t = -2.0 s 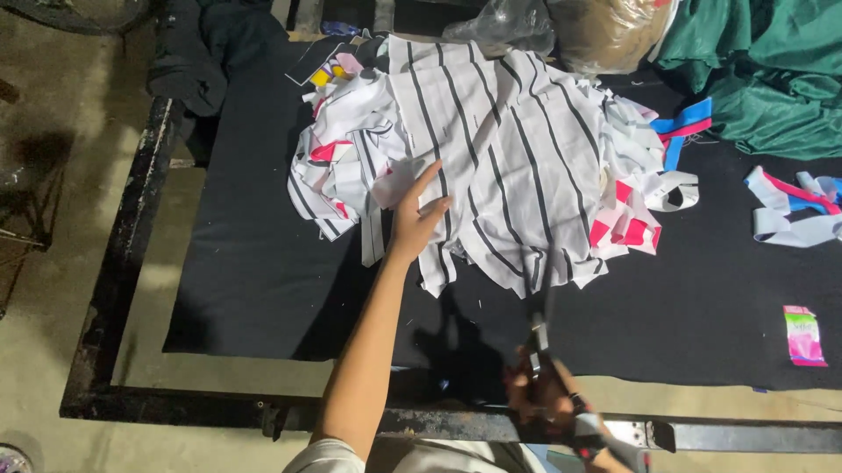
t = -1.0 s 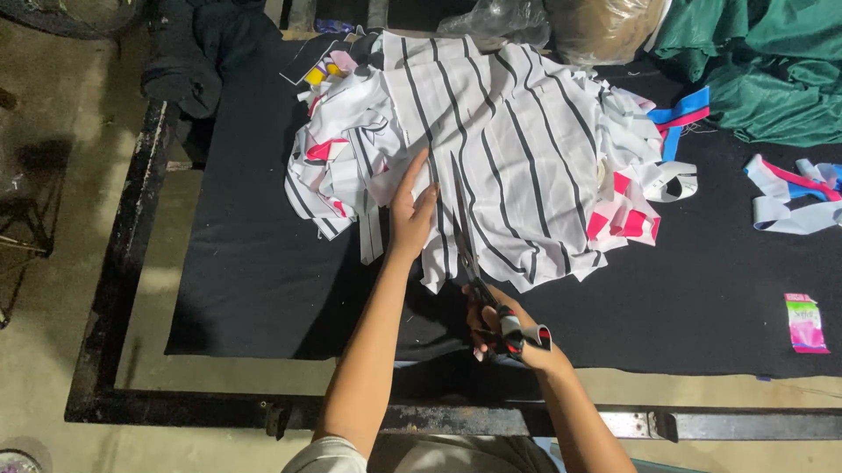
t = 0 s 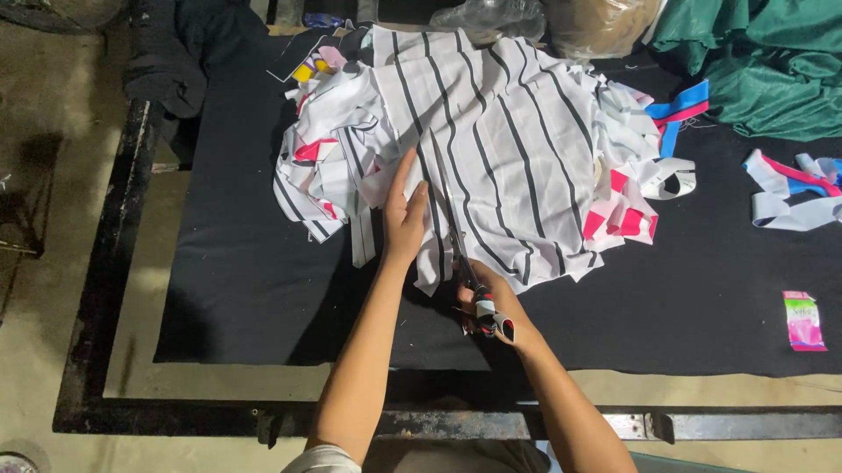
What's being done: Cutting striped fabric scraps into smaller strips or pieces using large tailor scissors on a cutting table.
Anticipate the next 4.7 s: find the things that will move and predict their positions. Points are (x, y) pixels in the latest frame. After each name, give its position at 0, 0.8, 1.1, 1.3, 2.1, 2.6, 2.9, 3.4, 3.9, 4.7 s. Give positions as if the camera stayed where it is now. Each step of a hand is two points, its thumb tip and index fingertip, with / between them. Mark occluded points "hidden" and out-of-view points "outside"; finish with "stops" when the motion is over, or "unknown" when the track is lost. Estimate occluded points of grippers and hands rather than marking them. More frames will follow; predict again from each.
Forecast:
large tailor scissors: (459, 247) (458, 248) (457, 247) (457, 248) (458, 247) (468, 260) (477, 263) (478, 266) (474, 266) (463, 264)
left hand: (422, 182)/(407, 149) (422, 183)/(407, 148) (421, 182)/(407, 148) (420, 182)/(405, 148) (419, 182)/(402, 148) (413, 183)/(397, 151) (408, 183)/(393, 157) (414, 181)/(384, 175) (408, 180)/(397, 180) (412, 192)/(426, 211)
right hand: (449, 291)/(447, 280) (451, 292)/(445, 288) (448, 292)/(445, 287) (447, 291)/(444, 291) (454, 287)/(453, 285) (457, 291)/(453, 283) (469, 290)/(460, 285) (496, 298)/(488, 318) (493, 309)/(488, 335) (463, 313)/(457, 313)

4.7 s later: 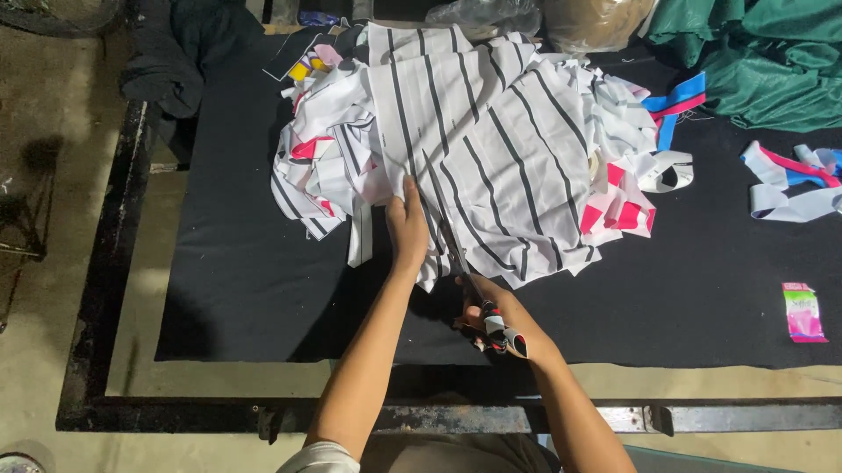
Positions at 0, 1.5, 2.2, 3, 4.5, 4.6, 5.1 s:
large tailor scissors: (458, 258) (457, 247) (461, 244) (459, 245) (369, 215) (367, 207) (349, 199)
left hand: (408, 187)/(422, 206) (407, 181)/(406, 170) (413, 181)/(411, 166) (411, 185)/(412, 172) (393, 172)/(385, 174) (396, 176)/(389, 178) (432, 195)/(434, 212)
right hand: (458, 307)/(453, 307) (463, 296)/(458, 295) (461, 278)/(465, 307) (465, 289)/(459, 296) (362, 262)/(375, 241) (359, 245)/(376, 210) (326, 250)/(335, 235)

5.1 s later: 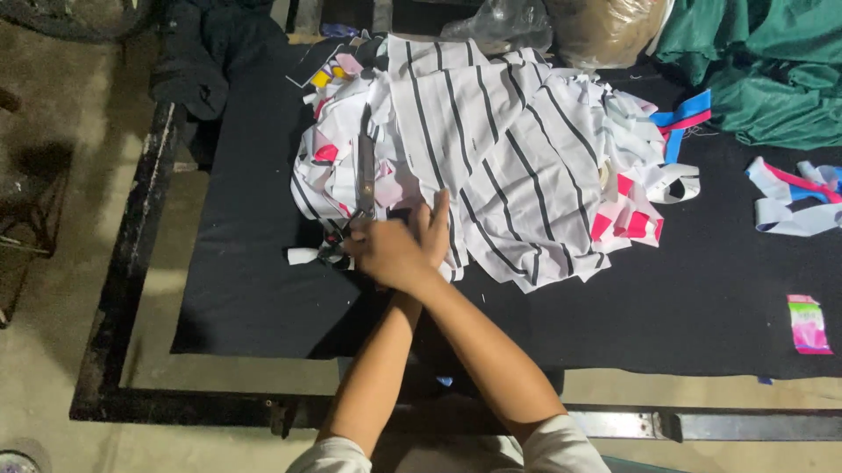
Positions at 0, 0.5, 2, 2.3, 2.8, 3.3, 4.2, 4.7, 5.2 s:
white fabric with black stripes: (496, 162) (499, 154) (494, 175) (490, 173) (491, 177) (509, 280) (491, 150) (495, 148) (489, 150)
left hand: (445, 195)/(445, 213) (474, 209)/(462, 210) (458, 202)/(425, 180) (468, 202)/(436, 200) (437, 191)/(402, 196) (453, 274)/(445, 264) (451, 179)/(414, 176) (480, 242)/(459, 196) (459, 222)/(433, 198)
right hand: (342, 246)/(350, 232) (566, 222)/(597, 195) (530, 236)/(560, 220) (548, 229)/(550, 226) (603, 211)/(562, 214) (595, 262)/(600, 241) (615, 131)/(606, 134) (585, 222)/(592, 213) (614, 215)/(608, 218)

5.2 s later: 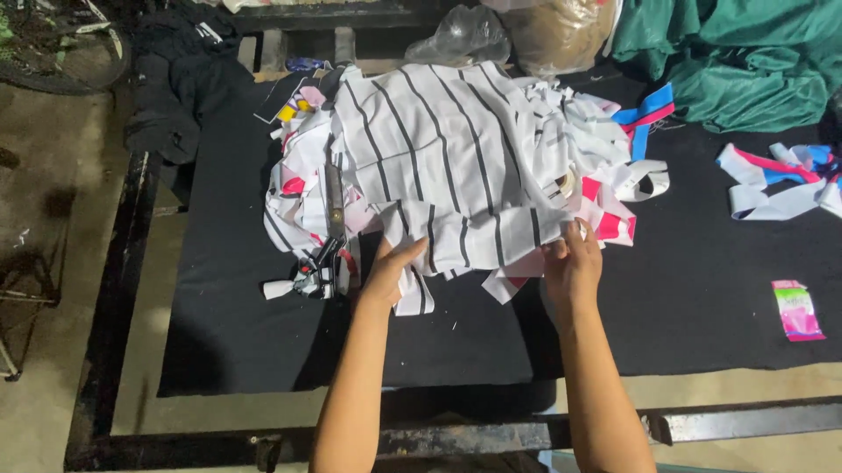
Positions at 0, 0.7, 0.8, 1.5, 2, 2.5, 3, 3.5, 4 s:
white fabric with black stripes: (447, 173) (442, 168) (446, 172) (444, 173) (448, 178) (453, 185) (456, 185) (470, 194) (467, 195)
left hand: (427, 246)/(403, 223) (435, 246)/(396, 205) (425, 242)/(378, 199) (430, 235)/(384, 201) (446, 259)/(373, 198) (454, 269)/(443, 222) (436, 250)/(414, 211) (435, 245)/(430, 226) (431, 261)/(438, 231)
right hand: (575, 224)/(571, 228) (540, 234)/(540, 223) (547, 233)/(547, 224) (549, 231)/(549, 230) (589, 234)/(607, 233) (635, 234)/(653, 220) (592, 244)/(600, 221) (627, 231)/(639, 226) (428, 293)/(420, 268)

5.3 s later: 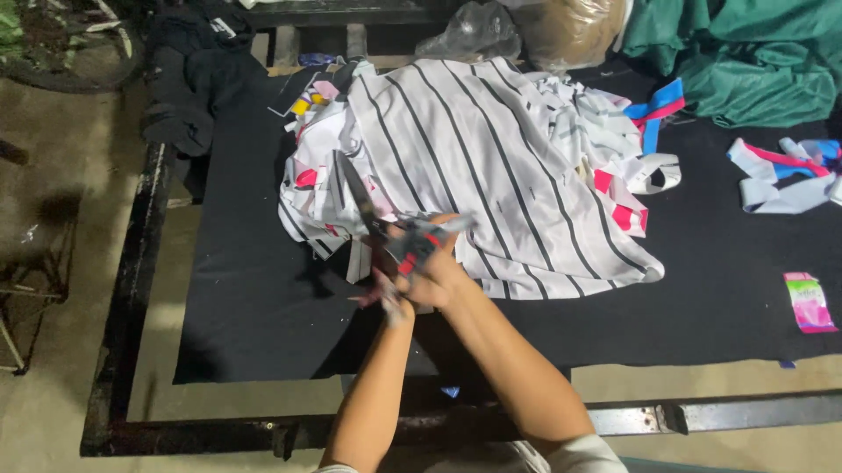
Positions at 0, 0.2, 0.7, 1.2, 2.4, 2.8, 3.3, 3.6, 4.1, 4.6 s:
large tailor scissors: (372, 223) (441, 235) (523, 260) (511, 260) (531, 360) (511, 369) (482, 335) (465, 304) (467, 296) (457, 297)
left hand: (385, 263)/(421, 227) (416, 251)/(426, 198) (436, 220)/(405, 203) (468, 246)/(436, 223) (442, 226)/(440, 218) (438, 230)/(431, 216) (426, 228)/(416, 209) (434, 228)/(420, 212) (434, 225)/(428, 218) (422, 229)/(414, 215)
right hand: (388, 252)/(380, 234) (467, 280)/(442, 249) (543, 343)/(499, 283) (548, 326)/(489, 286) (541, 398)/(523, 381) (519, 427)/(498, 385) (487, 399)/(467, 335) (467, 371)/(454, 313) (472, 361)/(454, 309) (462, 367)/(450, 316)

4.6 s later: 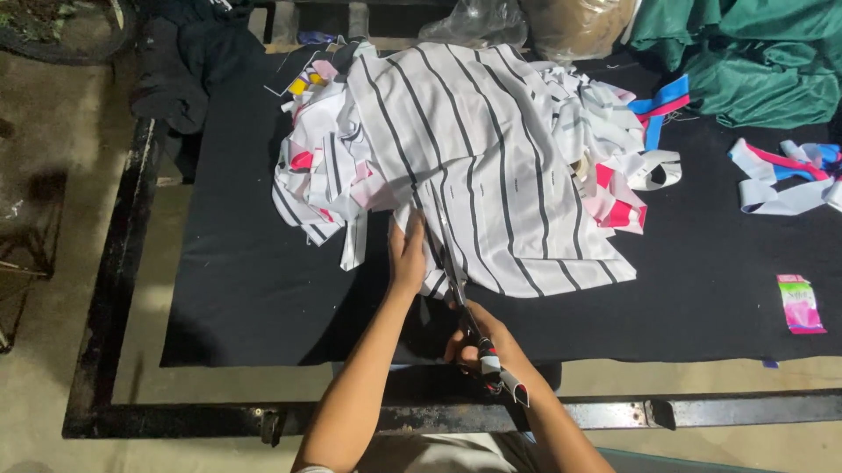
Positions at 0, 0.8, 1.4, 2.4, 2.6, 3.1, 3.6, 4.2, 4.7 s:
large tailor scissors: (455, 285) (456, 277) (457, 278) (460, 278) (460, 278) (459, 278) (459, 279) (460, 279) (473, 293)
right hand: (458, 355)/(447, 304) (461, 347)/(448, 310) (462, 342)/(450, 311) (462, 345)/(449, 313) (462, 344)/(451, 313) (464, 343)/(454, 313) (464, 344)/(454, 319) (461, 341)/(457, 317) (496, 354)/(463, 335)

